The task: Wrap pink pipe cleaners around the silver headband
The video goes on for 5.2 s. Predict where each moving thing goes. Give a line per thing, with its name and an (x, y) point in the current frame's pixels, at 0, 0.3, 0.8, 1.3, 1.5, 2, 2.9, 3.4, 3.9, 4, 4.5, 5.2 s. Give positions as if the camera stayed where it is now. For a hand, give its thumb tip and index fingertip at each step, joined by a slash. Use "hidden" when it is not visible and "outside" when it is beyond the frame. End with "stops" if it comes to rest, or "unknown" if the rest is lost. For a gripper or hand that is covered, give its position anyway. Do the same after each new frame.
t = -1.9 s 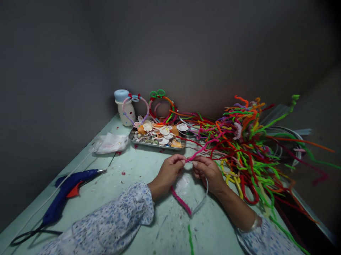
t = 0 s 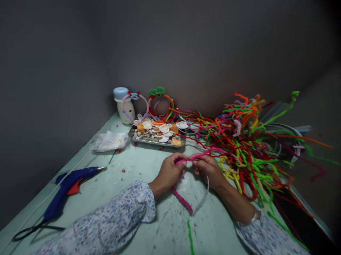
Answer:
left hand: (188, 162)/(188, 161) (188, 161)/(187, 161) (185, 158)/(184, 156) (184, 159)/(184, 156) (185, 159)/(184, 157) (184, 155)/(183, 159) (186, 160)/(185, 163) (188, 159)/(182, 165) (187, 157)/(182, 163) (187, 158)/(182, 163) stops

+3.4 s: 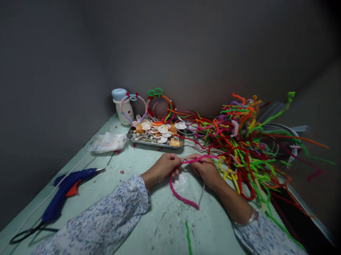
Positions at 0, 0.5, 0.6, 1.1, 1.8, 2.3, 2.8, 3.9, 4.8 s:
silver headband: (204, 183) (203, 183) (204, 183) (206, 182) (206, 183) (205, 183) (205, 186) (201, 185) (202, 169)
right hand: (189, 162)/(186, 161) (189, 161)/(186, 160) (189, 161)/(186, 160) (192, 158)/(188, 157) (191, 160)/(188, 157) (191, 160)/(188, 158) (192, 160)/(188, 158) (193, 157)/(186, 154) (185, 167)/(186, 172)

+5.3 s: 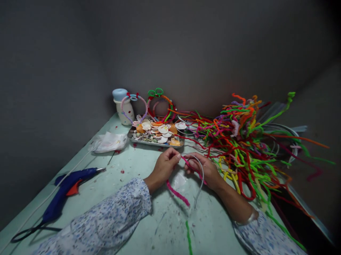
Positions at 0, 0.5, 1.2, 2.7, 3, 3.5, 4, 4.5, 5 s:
silver headband: (201, 166) (204, 168) (208, 168) (210, 170) (210, 171) (212, 168) (211, 163) (207, 159) (211, 162)
pink pipe cleaner: (183, 157) (185, 159) (185, 161) (183, 164) (181, 164) (185, 159) (184, 159) (184, 161) (184, 154)
left hand: (182, 155)/(179, 159) (184, 157)/(183, 162) (184, 159)/(183, 163) (185, 164)/(184, 166) (185, 164)/(183, 166) (184, 160)/(182, 163) (185, 159)/(183, 163) (187, 160)/(182, 164) (184, 155)/(181, 159)
right hand: (190, 160)/(185, 158) (190, 160)/(189, 157) (190, 159)/(189, 157) (190, 161)/(189, 160) (190, 160)/(188, 160) (192, 157)/(190, 155) (188, 160)/(186, 161) (189, 160)/(187, 161) (196, 158)/(196, 154)

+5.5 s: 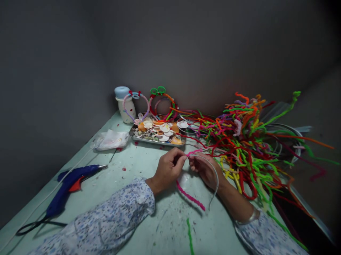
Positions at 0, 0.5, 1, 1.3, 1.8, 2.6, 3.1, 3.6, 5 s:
silver headband: (213, 167) (208, 174) (207, 177) (207, 178) (206, 181) stops
pink pipe cleaner: (188, 154) (189, 159) (189, 159) (189, 159) (189, 159) (189, 158) (189, 159) (188, 160) (189, 164)
right hand: (195, 155)/(190, 159) (194, 157)/(191, 162) (191, 159)/(191, 162) (192, 159)/(192, 162) (191, 159)/(191, 163) (190, 162)/(188, 162) (192, 162)/(189, 161) (192, 164)/(189, 163) (190, 162)/(191, 163)

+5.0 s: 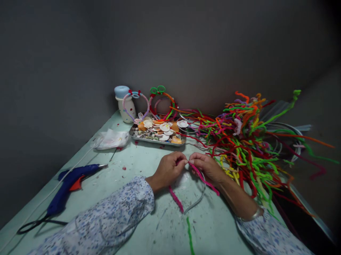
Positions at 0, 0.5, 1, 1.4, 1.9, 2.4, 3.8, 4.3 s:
pink pipe cleaner: (189, 163) (189, 161) (189, 163) (186, 156) (185, 155) (183, 157) (186, 160) (185, 160)
left hand: (186, 161)/(187, 164) (185, 160)/(186, 163) (184, 160)/(186, 164) (183, 155)/(184, 156) (182, 155)/(186, 155) (182, 151)/(180, 161) (185, 156)/(184, 160) (184, 158)/(184, 160)

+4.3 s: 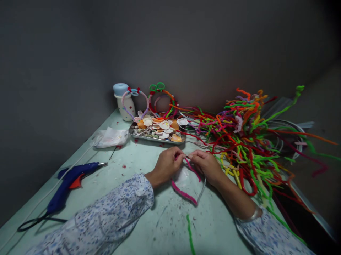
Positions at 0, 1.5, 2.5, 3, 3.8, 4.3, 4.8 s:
left hand: (184, 155)/(184, 158) (184, 155)/(183, 155) (183, 147)/(185, 158) (183, 150)/(187, 158) (185, 152)/(184, 156) (185, 153)/(185, 155) (184, 155)/(184, 154)
right hand: (189, 156)/(189, 160) (196, 152)/(192, 151) (195, 153)/(193, 153) stops

